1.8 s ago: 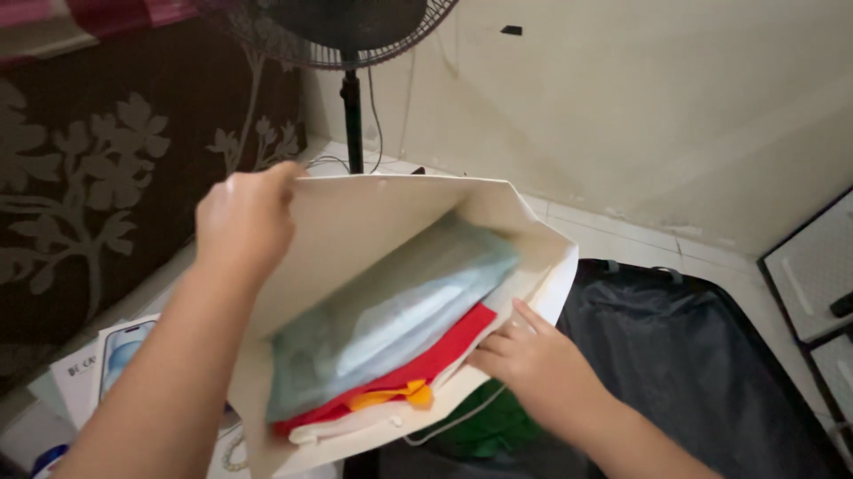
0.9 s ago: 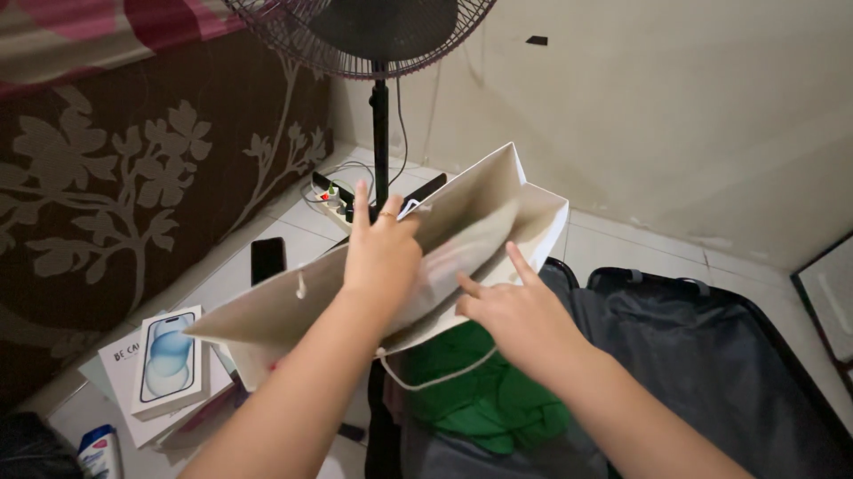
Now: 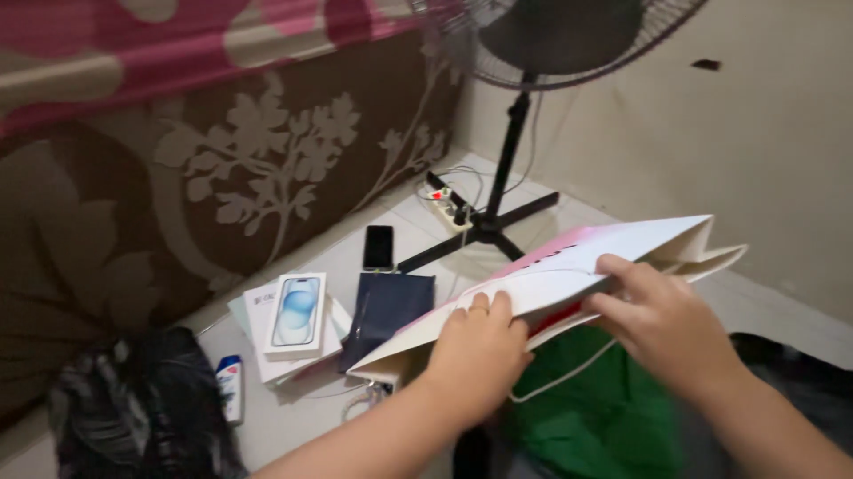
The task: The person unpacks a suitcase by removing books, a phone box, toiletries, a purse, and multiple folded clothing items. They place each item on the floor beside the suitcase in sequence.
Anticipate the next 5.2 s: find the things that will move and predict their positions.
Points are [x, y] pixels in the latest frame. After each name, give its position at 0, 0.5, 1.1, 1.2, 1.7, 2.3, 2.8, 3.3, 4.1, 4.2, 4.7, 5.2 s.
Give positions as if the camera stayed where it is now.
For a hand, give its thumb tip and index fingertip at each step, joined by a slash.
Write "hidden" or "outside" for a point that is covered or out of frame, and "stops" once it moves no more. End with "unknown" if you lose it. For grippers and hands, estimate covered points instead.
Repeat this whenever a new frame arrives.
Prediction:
white and pink Wispie paper bag: [546, 293] [400, 301] outside outside outside [282, 285] stops
bright green folded cloth: [593, 412] [593, 412] [593, 412] [593, 412] [593, 412] [593, 412] [593, 412] [630, 370] [699, 255] [677, 265] [505, 300] [374, 333]
left hand: [524, 365]/[513, 328] [377, 231]/[395, 231] outside outside [8, 262]/outside [417, 252]/[417, 221] [560, 354]/[541, 326] [560, 351]/[518, 334] [614, 281]/[587, 272] [583, 274]/[571, 279] [436, 265]/[431, 257] [324, 268]/[324, 258]
right hand: [603, 326]/[595, 306] [493, 215]/[500, 199] [192, 250]/[120, 178] [193, 267]/[104, 204] [228, 288]/[163, 233] [476, 297]/[453, 234] [701, 404]/[698, 358] [673, 389]/[652, 388] [668, 311]/[705, 249] [652, 315]/[694, 259] [522, 308]/[542, 270] [441, 309]/[438, 294]

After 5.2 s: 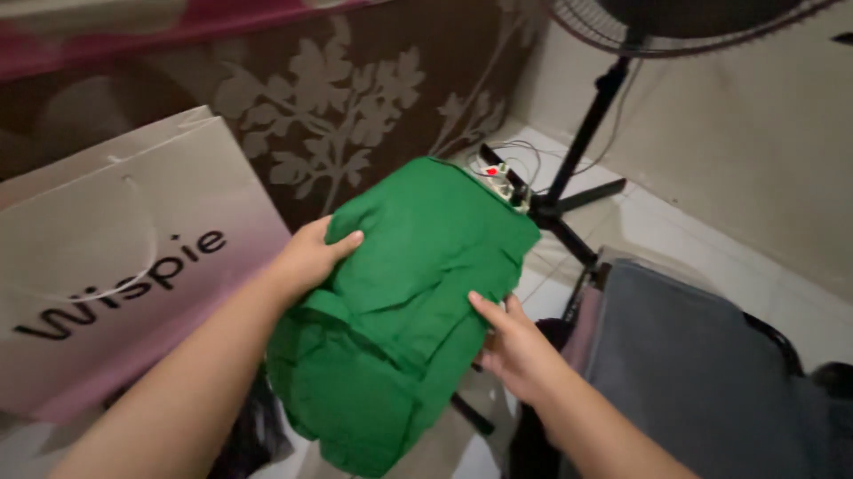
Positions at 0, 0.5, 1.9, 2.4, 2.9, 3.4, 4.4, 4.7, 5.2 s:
bright green folded cloth: [400, 313] [459, 325] [502, 342] [482, 352] [491, 344] stops
navy blue purse: hidden hidden [409, 279] [411, 274] [405, 260] stops
gray suitcase divider flap: [693, 379] [693, 379] [693, 379] [693, 379] [693, 379] [693, 379] [783, 435] outside outside
left hand: [361, 238]/[363, 229] [418, 266]/[416, 258] [413, 306]/[442, 287] [439, 316]/[449, 287] [497, 308]/[486, 290] [655, 368]/[629, 339] outside [690, 473]/[652, 457] [641, 446]/[609, 418]
right hand: [475, 298]/[475, 280] [530, 309]/[536, 290] [544, 331]/[559, 313] [507, 364]/[558, 330] [537, 361]/[556, 332] [766, 439]/[761, 398] [724, 400]/[719, 376] outside outside

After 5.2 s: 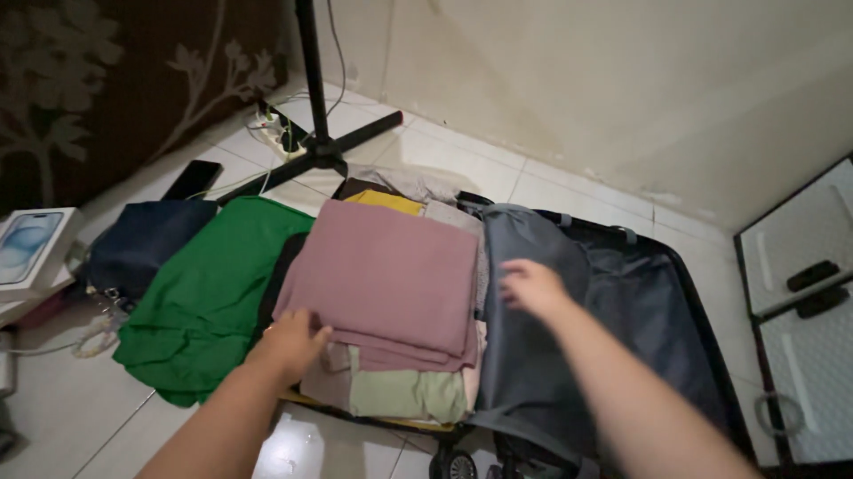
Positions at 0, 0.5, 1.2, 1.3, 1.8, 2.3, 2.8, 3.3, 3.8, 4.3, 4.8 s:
mauve folded cloth: [386, 282] [386, 282] [395, 280] [395, 278] [395, 278] [359, 271] [64, 402] outside outside stops
pale green folded cloth: [407, 395] [407, 395] [407, 395] [407, 395] [407, 395] [407, 395] [407, 395] [407, 395] [407, 395] [420, 364] [423, 360]
light taupe folded cloth: [331, 375] [331, 375] [331, 375] [331, 375] [331, 375] [331, 375] [331, 375] [331, 375] [331, 375] [354, 325] [371, 301]
left hand: [328, 329]/[309, 319] [329, 346]/[320, 305] [325, 347]/[323, 322] [315, 353]/[310, 338] [327, 338]/[322, 338] [323, 308]/[310, 266] outside outside [333, 369]/[320, 344] [363, 374]/[347, 360] [367, 320]/[357, 313]
right hand: [508, 280]/[502, 267] [440, 302]/[471, 291] [457, 285]/[466, 296] [457, 285]/[464, 290] [447, 268]/[437, 277] [363, 232]/[340, 247] [152, 329]/[127, 324] [147, 404]/[168, 378] [418, 290]/[421, 271] [403, 347]/[421, 299] [402, 362]/[399, 285]

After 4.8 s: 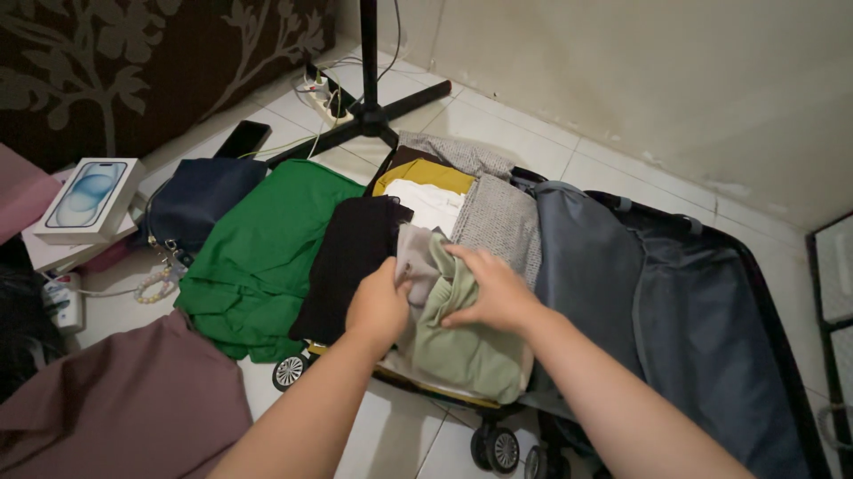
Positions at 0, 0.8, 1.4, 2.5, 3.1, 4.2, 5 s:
pale green folded cloth: [467, 326] [430, 305] [442, 302] [244, 337] [98, 385] stops
light taupe folded cloth: [416, 266] [379, 254] [368, 285] [368, 285] [368, 285] [423, 275] [264, 330]
left hand: [412, 284]/[403, 276] [366, 272]/[349, 242] [429, 333]/[385, 311] [104, 366]/[119, 346] [121, 383]/[133, 380] [383, 271]/[392, 305] [161, 325]/[191, 316]
right hand: [446, 327]/[445, 251] [442, 300]/[438, 238] [459, 310]/[467, 266] [214, 323]/[208, 304] [333, 283]/[336, 268] [463, 214]/[444, 226] [167, 289]/[166, 301]

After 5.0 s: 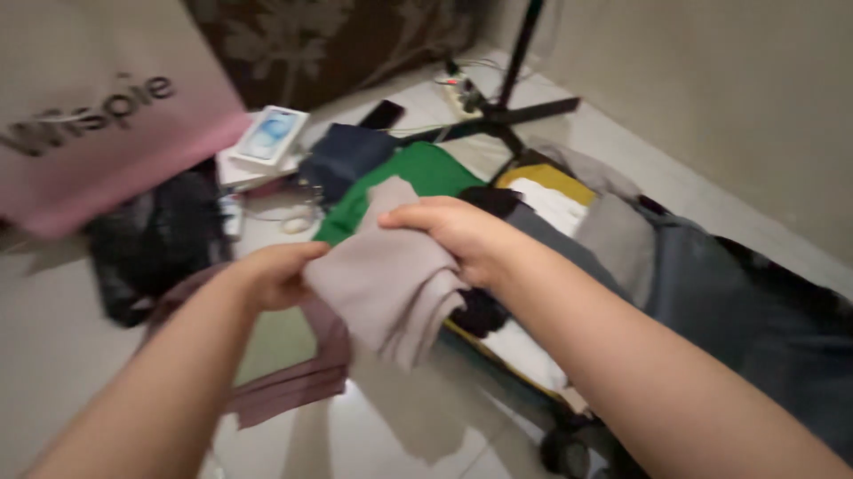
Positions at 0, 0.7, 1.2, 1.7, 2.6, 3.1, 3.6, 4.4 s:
light taupe folded cloth: [386, 282] [236, 326] stops
dark gray folded cloth: [566, 253] [566, 253] [558, 280] [573, 278] [675, 254] [439, 288] [197, 315] [323, 334]
left hand: [334, 246]/[352, 248] [366, 291]/[369, 289] [496, 265]/[478, 236] [518, 267]/[486, 241] [514, 240]/[540, 240] [323, 228]/[328, 227] [141, 292]/[84, 289] [436, 288]/[424, 269]
right hand: [384, 217]/[373, 227] [526, 247]/[521, 241] [634, 259]/[631, 267] [627, 274]/[631, 280] [675, 249]/[678, 253] [477, 285]/[473, 267] [320, 268]/[333, 249] [532, 278]/[535, 274]

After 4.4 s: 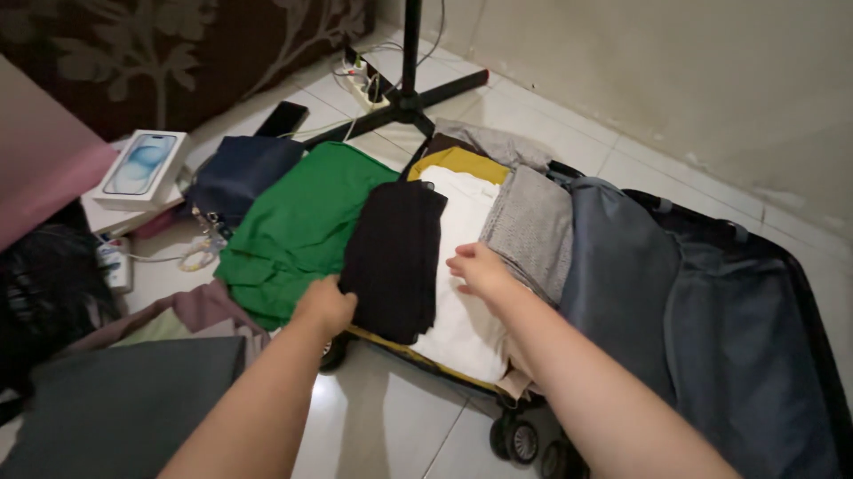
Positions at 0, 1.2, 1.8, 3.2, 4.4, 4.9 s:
black folded cloth: [395, 259] [352, 286] [104, 407] [159, 364] stops
small peach cloth: [517, 373] [517, 373] [517, 373] [426, 285] hidden hidden
gray knitted folded cloth: [530, 229] [530, 229] [530, 229] [530, 229] [539, 224] [545, 199]
left hand: [352, 295]/[338, 277] [286, 235]/[326, 240] outside [429, 252]/[429, 248] [454, 284]/[444, 272] [453, 246]/[450, 250]
right hand: [449, 260]/[454, 254] [353, 244]/[339, 258] [277, 302]/[272, 271] [427, 256]/[429, 240] [523, 269]/[545, 230] [564, 211]/[570, 199]

